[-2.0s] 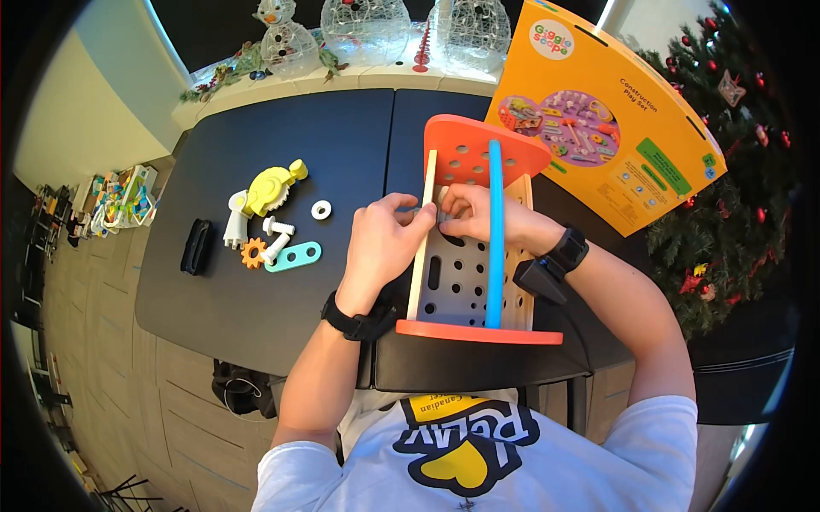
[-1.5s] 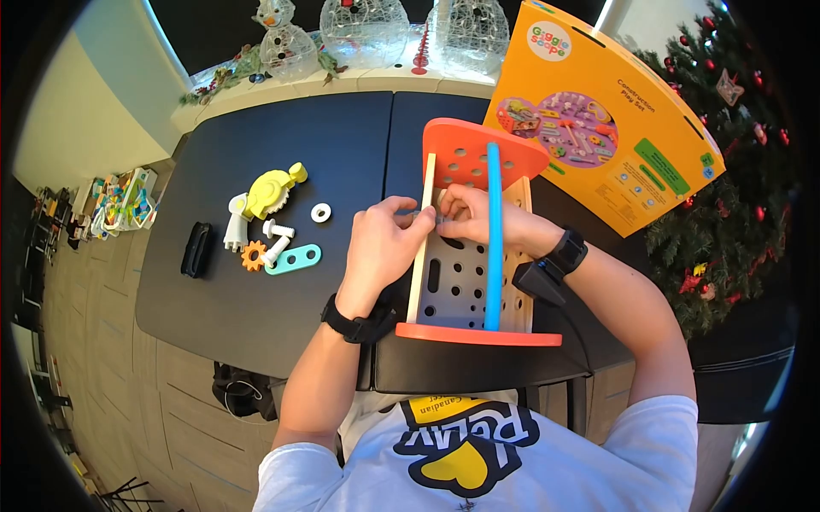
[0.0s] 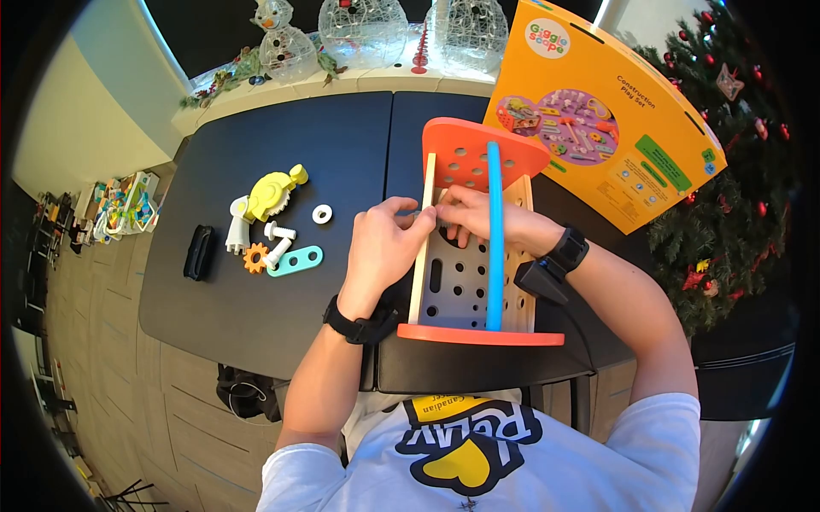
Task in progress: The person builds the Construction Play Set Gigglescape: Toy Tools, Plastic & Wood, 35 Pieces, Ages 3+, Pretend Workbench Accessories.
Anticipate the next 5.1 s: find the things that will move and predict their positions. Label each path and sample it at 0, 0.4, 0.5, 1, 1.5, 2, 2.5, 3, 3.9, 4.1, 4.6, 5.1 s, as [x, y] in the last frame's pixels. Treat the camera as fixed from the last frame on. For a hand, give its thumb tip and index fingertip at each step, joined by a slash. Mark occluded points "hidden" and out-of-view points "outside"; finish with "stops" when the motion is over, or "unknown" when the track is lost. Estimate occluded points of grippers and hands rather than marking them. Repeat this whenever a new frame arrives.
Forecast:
wooden toy toolbox workbench with red ends: [478, 246] [477, 246] [478, 246] [478, 244] [479, 239] [489, 245] [449, 247] [440, 200] [461, 181] stops
white toy bolt: [277, 252] [277, 252] [277, 252] [277, 252] [277, 252] [277, 252] [277, 252] [277, 252] [277, 252] [273, 252] [264, 251] [213, 270]
grey toy bolt: [436, 219] [437, 220] [436, 220] [436, 217] [443, 220] [454, 232] [468, 184] [481, 132] [500, 221] stops
grey toy nut: [442, 219] [442, 220] [441, 220] [443, 216] [448, 221] [458, 232] [466, 199] [474, 165] hidden hidden hidden hidden
left hand: [431, 210]/[411, 205] [430, 210]/[410, 206] [430, 210]/[410, 204] [432, 208]/[416, 206] [428, 225]/[422, 214] [425, 358]/[419, 330] [315, 213]/[343, 237] [310, 197]/[334, 188] [358, 231]/[360, 196] [330, 249]/[333, 233] [265, 265]/[253, 257] [211, 279]/[198, 271]
right hand: [434, 210]/[440, 220] [432, 215]/[441, 227] [432, 216]/[442, 226] [434, 217]/[443, 223] [519, 215]/[513, 205] [546, 169]/[546, 156] [577, 195]/[548, 220] [591, 175]/[538, 171] [534, 240]/[563, 169] [546, 222]/[574, 153] [397, 296]/[379, 277] [258, 280]/[254, 254]

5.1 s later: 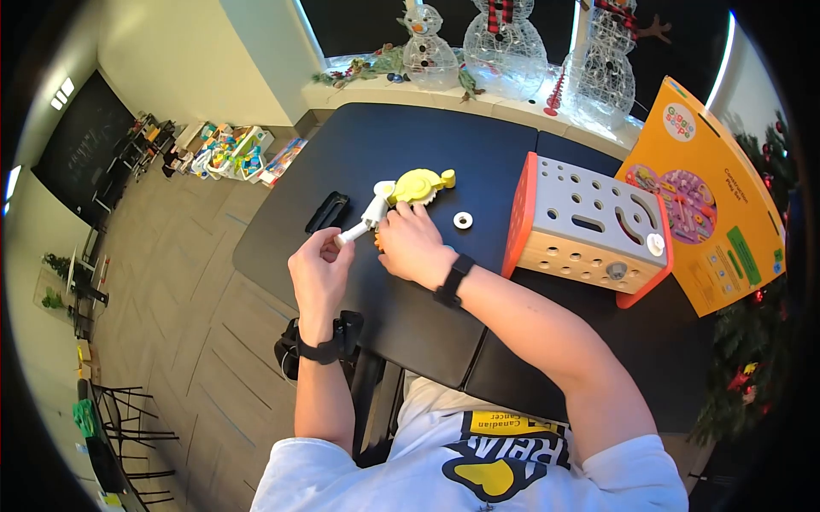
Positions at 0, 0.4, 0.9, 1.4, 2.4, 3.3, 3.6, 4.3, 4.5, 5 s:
yellow toy circular saw: [414, 188] [414, 188] [414, 188] [414, 188] [414, 188] [414, 188] [414, 188] [413, 180] [444, 130] [527, 123]
orange toy gear: [379, 239] [380, 242] [426, 236] [536, 302] [583, 265] stops
white toy bolt: [351, 234] [358, 239] [421, 242] [542, 295] [586, 275] stops
left hand: [349, 242]/[336, 230] [354, 245]/[342, 232] [433, 248]/[410, 211] [537, 324]/[522, 292] [570, 273]/[589, 231] [582, 270]/[595, 223] [480, 162]/[478, 158] [387, 190]/[387, 173] [418, 147]/[420, 127] [533, 140]/[543, 103]
right hand: [387, 259]/[391, 234] [391, 247]/[386, 227] [443, 258]/[430, 225] [539, 321]/[553, 288] [571, 280]/[581, 259] [578, 279]/[587, 251] [613, 297]/[626, 259] [633, 266]/[643, 223] [632, 264]/[640, 222] [627, 262]/[634, 220]

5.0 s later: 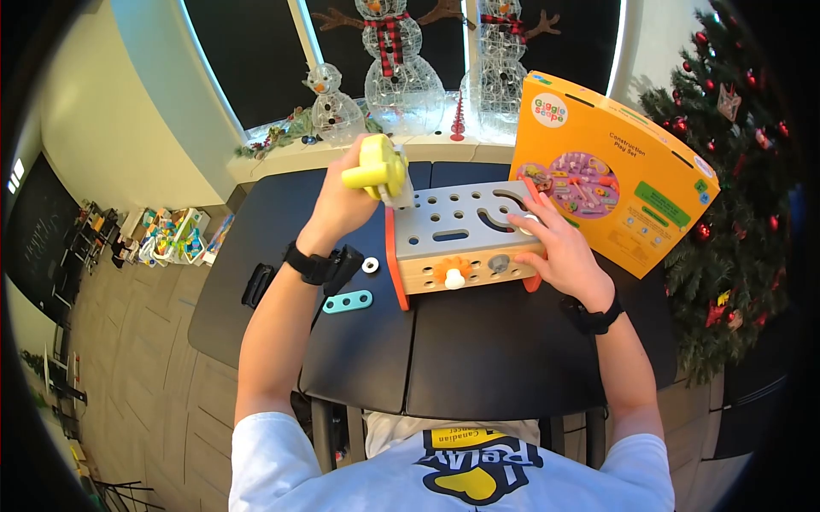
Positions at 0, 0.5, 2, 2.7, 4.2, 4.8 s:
wooden toy toolbox workbench with red ends: [464, 238] [462, 240] [458, 245] [473, 242] [480, 273] [474, 278]
yellow toy circular saw: [381, 169] [399, 178] [457, 182] [457, 182] [417, 196] [413, 200]
orange toy gear: [452, 270] [452, 270] [452, 270] [452, 270] [455, 233] [455, 234]
white toy bolt: [454, 278] [454, 278] [454, 278] [454, 278] [455, 222] [456, 223]
white toy bolt: hidden hidden [379, 250] [401, 239] [412, 279] [410, 281]
grey toy bolt: [498, 264] [498, 264] [498, 264] [498, 264] [501, 227] [500, 227]
left hand: [391, 181]/[391, 147] [402, 187]/[395, 147] [377, 264]/[372, 251] [407, 265]/[396, 226] [392, 225]/[412, 245] [373, 268]/[374, 255]
right hand: [521, 258]/[513, 218] [521, 256]/[513, 219] [543, 240]/[523, 206] [548, 246]/[556, 197] [558, 224]/[544, 235] [528, 290]/[524, 266]

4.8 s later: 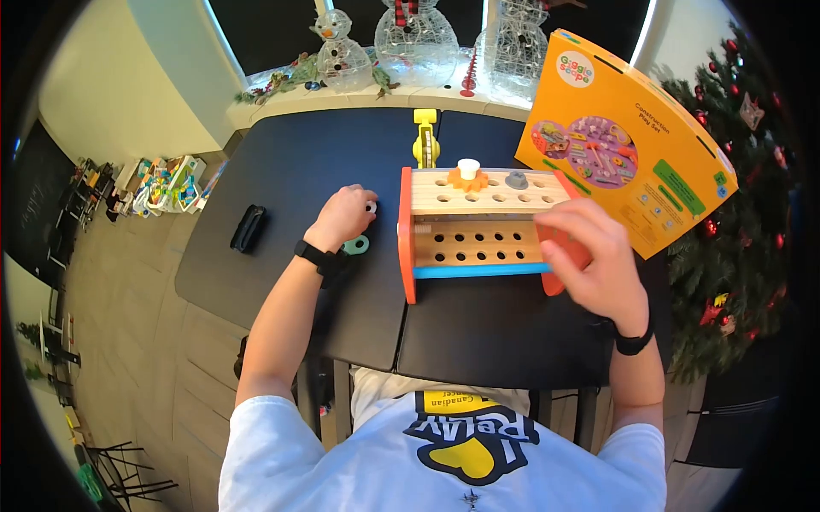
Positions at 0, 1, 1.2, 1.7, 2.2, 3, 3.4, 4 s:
wooden toy toolbox workbench with red ends: [484, 228] [484, 228] [484, 228] [484, 228] [484, 228] [497, 230] [506, 230] [513, 230]
white toy bolt: [413, 229] [413, 229] [413, 229] [408, 228] [410, 228] [414, 233] [420, 246] [422, 248]
white toy nut: [370, 206] [454, 246] [453, 242] [438, 231] [431, 227] [434, 231] [441, 243] [441, 243]
left hand: [372, 213]/[374, 199] [434, 251]/[438, 225] [381, 200]/[378, 196] [395, 218]/[396, 218] [400, 221]/[400, 220] [402, 231]/[402, 230] [411, 243]/[411, 242] [412, 247]/[412, 246]
right hand: [546, 246]/[545, 219] [456, 251]/[458, 243] [456, 245]/[457, 235] [445, 232]/[440, 219] [435, 231]/[432, 222] [432, 236]/[426, 227] [452, 248]/[445, 244] [449, 245]/[441, 239]

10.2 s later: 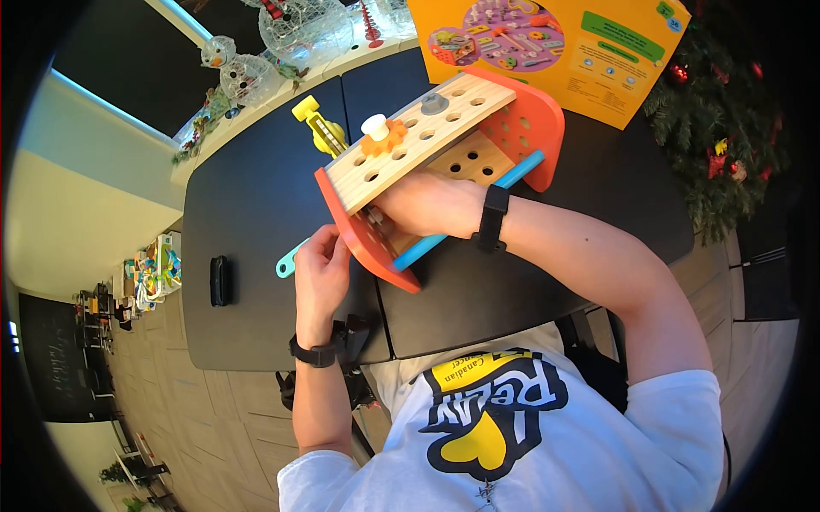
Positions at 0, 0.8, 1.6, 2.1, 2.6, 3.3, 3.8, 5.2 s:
wooden toy toolbox workbench with red ends: [434, 166] [435, 167] [437, 167] [437, 167] [436, 166] [435, 166] [426, 173] [389, 139]
yellow toy circular saw: [320, 128] [320, 128] [320, 128] [320, 128] [320, 128] [320, 128] [320, 128] [281, 92]
orange toy gear: [383, 138] [383, 138] [383, 138] [383, 138] [383, 138] [383, 138] [383, 138] [377, 173]
white toy bolt: [375, 127] [375, 127] [375, 127] [375, 127] [375, 127] [375, 127] [375, 127] [385, 184]
grey toy bolt: [434, 102] [434, 102] [434, 102] [434, 102] [434, 102] [434, 102] [434, 102] [438, 145]
left hand: [348, 231]/[353, 232] [346, 231]/[353, 232] [350, 234]/[351, 230] [347, 230]/[352, 232] [345, 230]/[352, 231] [338, 222]/[339, 213] [346, 215]/[324, 180] [332, 218]/[293, 164]
right hand: [378, 221]/[361, 199] [385, 225]/[372, 206] [382, 230]/[370, 209] [379, 232]/[363, 204] [379, 231]/[362, 206] [411, 207]/[401, 194] [515, 74]/[511, 49] [485, 160]/[478, 74]

